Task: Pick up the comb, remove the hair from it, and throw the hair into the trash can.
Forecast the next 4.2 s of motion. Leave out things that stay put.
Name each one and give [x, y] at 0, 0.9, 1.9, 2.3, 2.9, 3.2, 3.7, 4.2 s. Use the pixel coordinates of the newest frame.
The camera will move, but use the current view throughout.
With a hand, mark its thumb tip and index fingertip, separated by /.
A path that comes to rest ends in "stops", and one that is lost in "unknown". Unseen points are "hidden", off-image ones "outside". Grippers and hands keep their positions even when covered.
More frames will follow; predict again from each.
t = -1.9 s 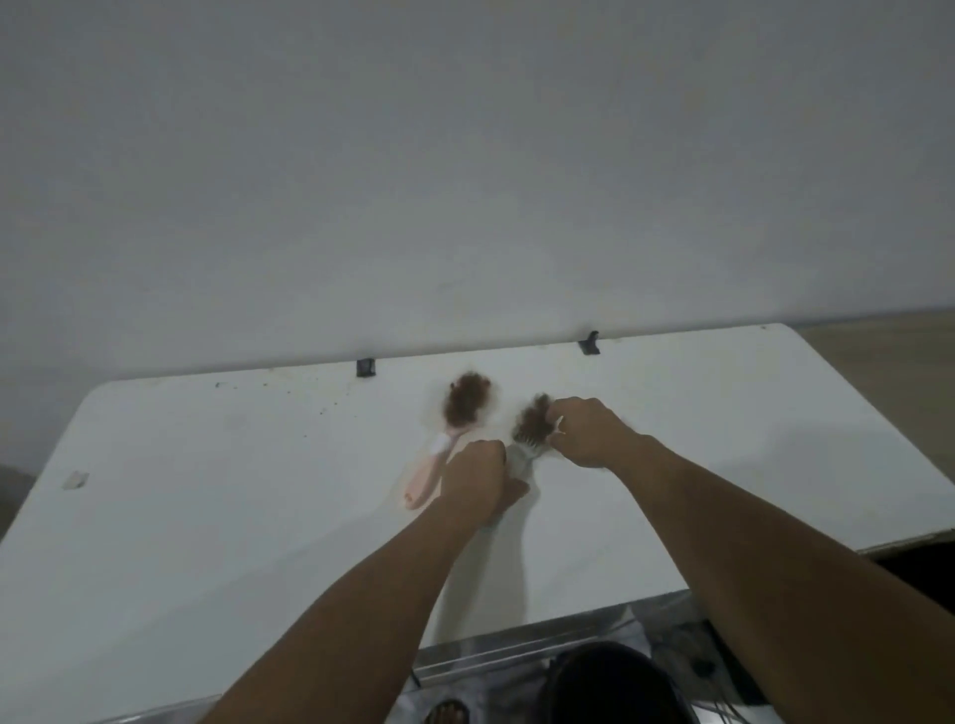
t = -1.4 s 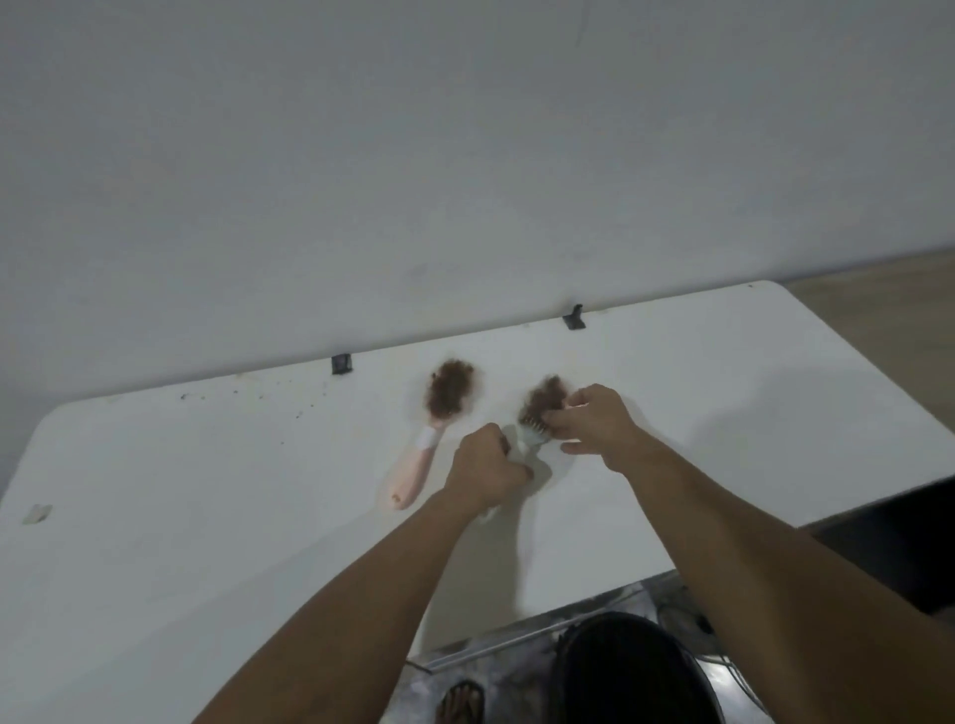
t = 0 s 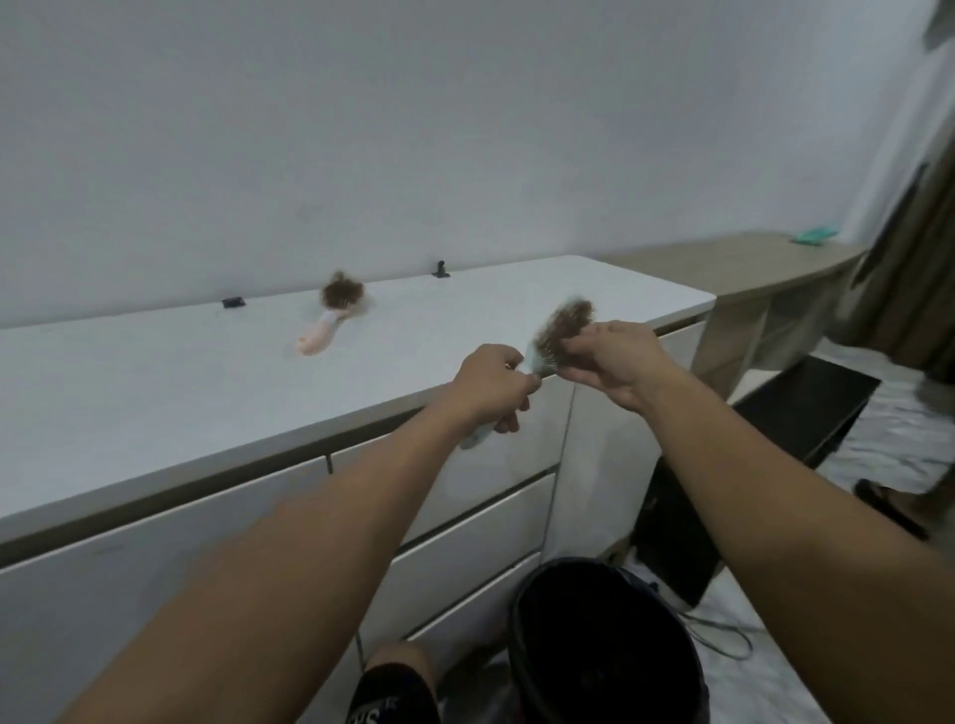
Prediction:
light blue comb: [531, 363] [563, 558] [573, 625] [569, 628] [569, 619] stops
brown hair clump: [564, 328] [587, 523] [600, 608] [594, 610] [594, 603] [596, 602] [595, 591] [592, 595]
left hand: [531, 381]/[530, 386] [600, 556]/[582, 568] [598, 623]/[579, 647] [588, 624]/[568, 650] [591, 614]/[573, 640] [591, 608]/[574, 637] [585, 600]/[571, 625] [577, 601]/[569, 629]
right hand: [559, 348]/[576, 336] [602, 542]/[606, 525] [627, 589]/[616, 588] [617, 601]/[606, 568] [637, 579]/[622, 566] [614, 598]/[604, 585] [607, 612]/[595, 580] [625, 604]/[605, 568]

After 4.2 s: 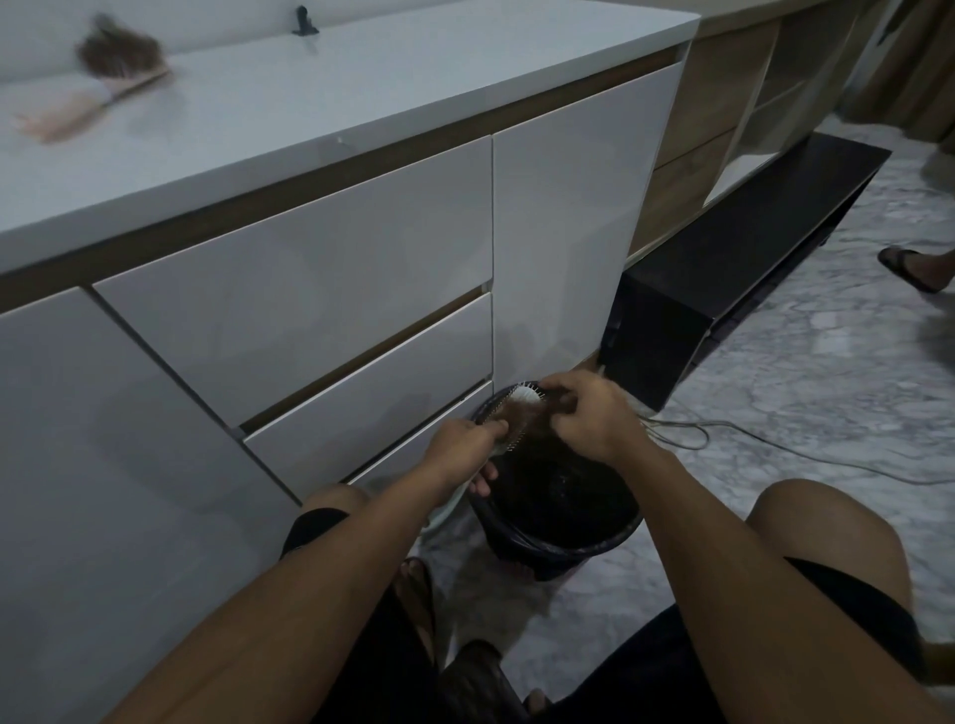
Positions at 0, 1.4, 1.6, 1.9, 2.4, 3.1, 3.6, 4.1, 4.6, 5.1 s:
brown hair clump: [524, 415] [520, 416] [519, 418] [514, 414] [513, 408] [513, 402] [513, 399] [524, 397] stops
left hand: [506, 424]/[499, 451] [507, 423]/[497, 448] [499, 419]/[490, 447] [496, 422]/[498, 444] [484, 433]/[494, 437] [497, 428]/[501, 431] [486, 434]/[498, 427] [492, 432]/[505, 426] [506, 436]/[512, 431] [503, 433]/[511, 432]
right hand: [558, 419]/[539, 387] [529, 427]/[516, 401] [539, 407]/[534, 405] [528, 423]/[522, 392] [523, 432]/[521, 421] [524, 425]/[524, 425] [526, 424]/[523, 419] [534, 417]/[533, 412] [520, 418]/[519, 401] [523, 412]/[522, 389]

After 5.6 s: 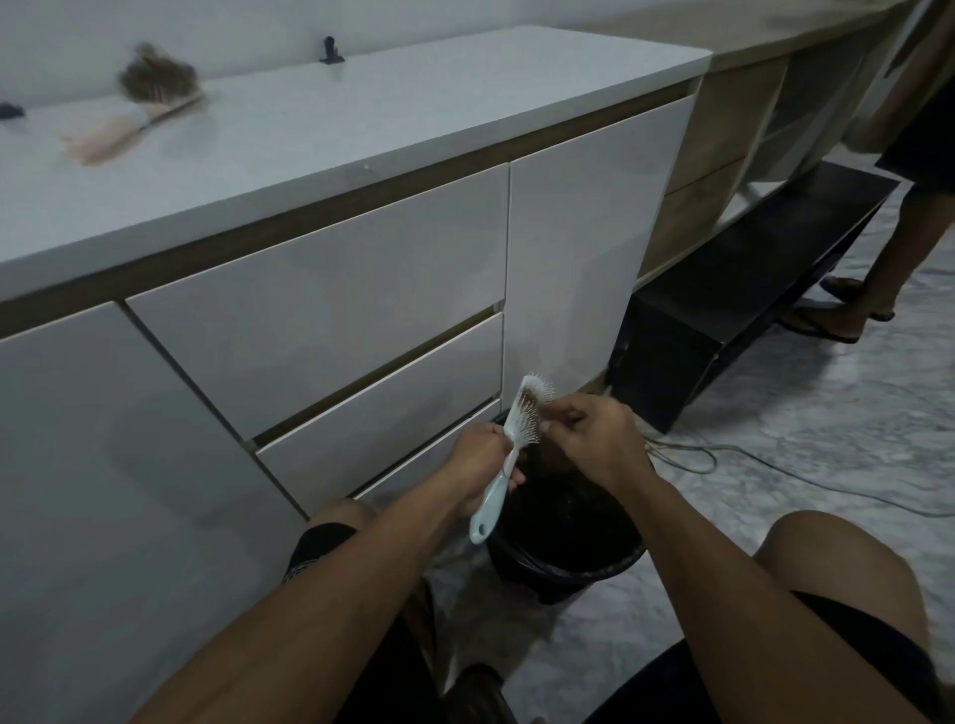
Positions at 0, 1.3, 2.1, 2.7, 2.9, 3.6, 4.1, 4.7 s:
light blue comb: [513, 451] [526, 463] [524, 458] [517, 443] [509, 438] [513, 431] [517, 432] [528, 427]
brown hair clump: [539, 412] [563, 419] [595, 405] [586, 402] [579, 405] [585, 422] hidden hidden
left hand: [504, 453]/[518, 449] [516, 464]/[530, 460] [511, 458]/[526, 454] [514, 441]/[522, 441] [513, 429]/[517, 433] [519, 424]/[518, 426] [522, 425]/[521, 428] [525, 425]/[531, 425]
right hand: [544, 425]/[542, 409] [554, 417]/[555, 399] [610, 391]/[607, 382] [591, 387]/[587, 379] [586, 393]/[581, 384] [597, 419]/[585, 397] [610, 421]/[594, 406] [559, 423]/[546, 404]

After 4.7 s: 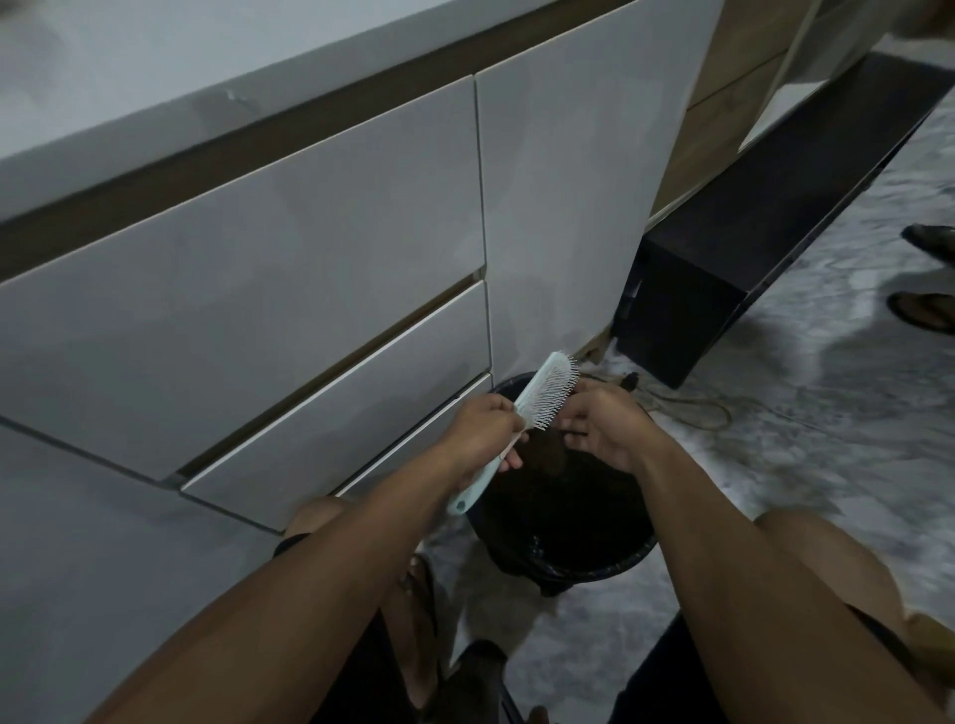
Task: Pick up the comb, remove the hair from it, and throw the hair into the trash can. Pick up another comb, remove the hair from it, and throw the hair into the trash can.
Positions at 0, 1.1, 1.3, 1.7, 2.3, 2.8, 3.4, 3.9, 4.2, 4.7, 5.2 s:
light blue comb: [519, 427] [501, 431] [513, 432] [519, 436] [518, 452] [508, 449] [464, 414] [335, 196] [101, 7] outside [20, 15]
left hand: [516, 424]/[522, 425] [497, 434]/[502, 432] [511, 434]/[519, 430] [516, 443]/[526, 437] [513, 464]/[521, 461] [499, 458]/[509, 459] [481, 445]/[471, 433] [353, 224]/[341, 164] [144, 43]/outside outside outside
right hand: [557, 416]/[540, 394] [555, 380]/[567, 366] [522, 411]/[550, 364] [564, 392]/[575, 386] [592, 375]/[587, 394] [577, 369]/[577, 378] [550, 344]/[548, 339] [431, 74]/[449, 62] outside outside outside

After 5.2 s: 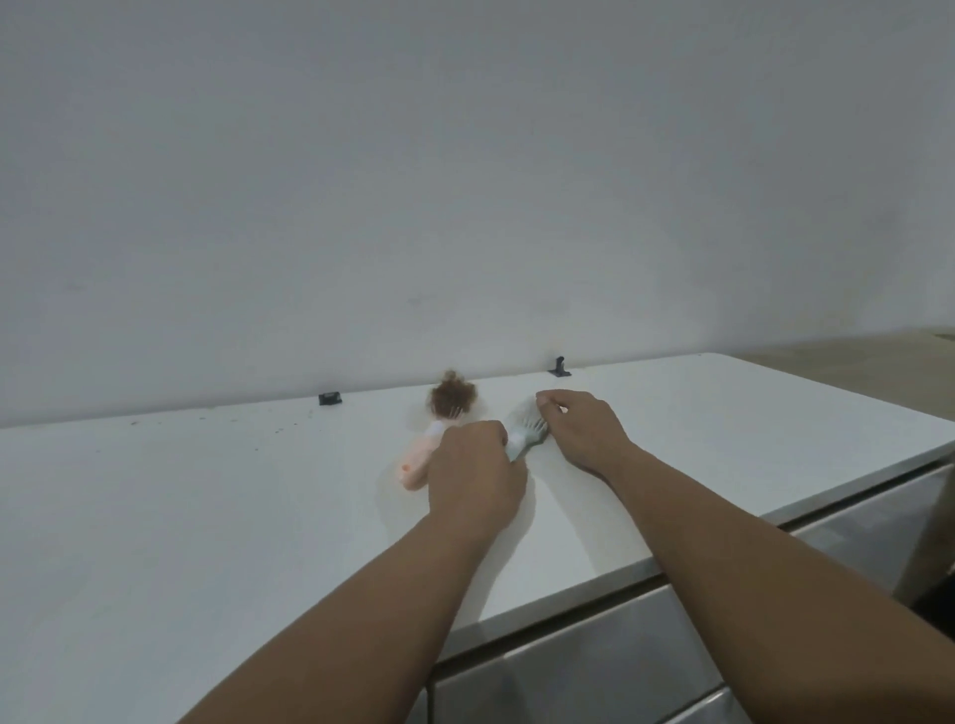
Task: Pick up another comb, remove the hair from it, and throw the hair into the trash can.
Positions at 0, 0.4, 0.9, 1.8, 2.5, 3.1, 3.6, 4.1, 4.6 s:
pink comb: [433, 436] [436, 431] [439, 425] [727, 489] outside outside outside outside outside
brown hair clump: [452, 396] [452, 396] [452, 396] [770, 404] outside outside outside outside outside
left hand: [511, 445]/[500, 444] [465, 405]/[453, 397] [430, 437]/[416, 438] [757, 554]/[744, 495] outside outside outside outside outside
right hand: [549, 397]/[538, 409] [533, 405]/[534, 400] [521, 415]/[537, 393] [795, 439]/[825, 404] outside outside outside outside outside

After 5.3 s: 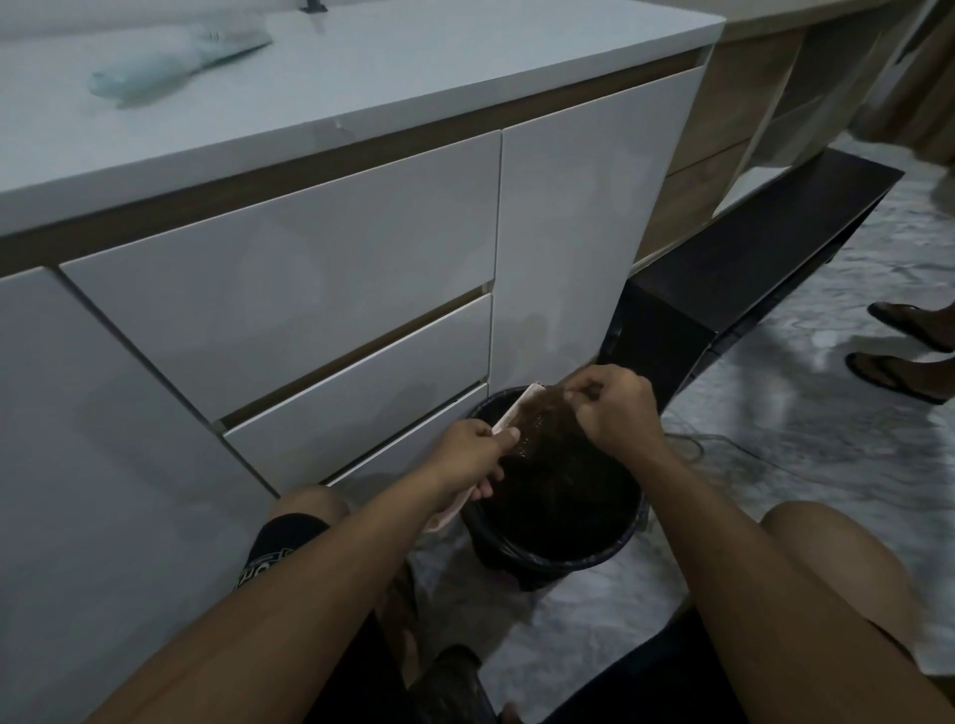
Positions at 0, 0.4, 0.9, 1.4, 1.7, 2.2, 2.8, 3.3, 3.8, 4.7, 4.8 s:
pink comb: [494, 440] [499, 444] [495, 433] [488, 436] [487, 423] [497, 416] [498, 419] [494, 416] [504, 417] stops
brown hair clump: [545, 415] [543, 431] [539, 415] [539, 405] [527, 391] [540, 379] [541, 386] [536, 383] [547, 376] stops
left hand: [514, 428]/[505, 451] [515, 441]/[510, 461] [501, 440]/[506, 449] [498, 432]/[499, 442] [497, 415]/[501, 428] [505, 410]/[511, 418] [502, 412]/[514, 418] [498, 410]/[509, 419] [513, 409]/[520, 418] stops
right hand: [568, 396]/[564, 392] [543, 418]/[538, 411] [532, 429]/[521, 396] [555, 416]/[549, 391] [528, 426]/[532, 423] [526, 406]/[546, 421] [523, 422]/[546, 436] [535, 425]/[548, 447] [524, 415]/[558, 393] [534, 391]/[565, 384] [540, 401]/[569, 386]

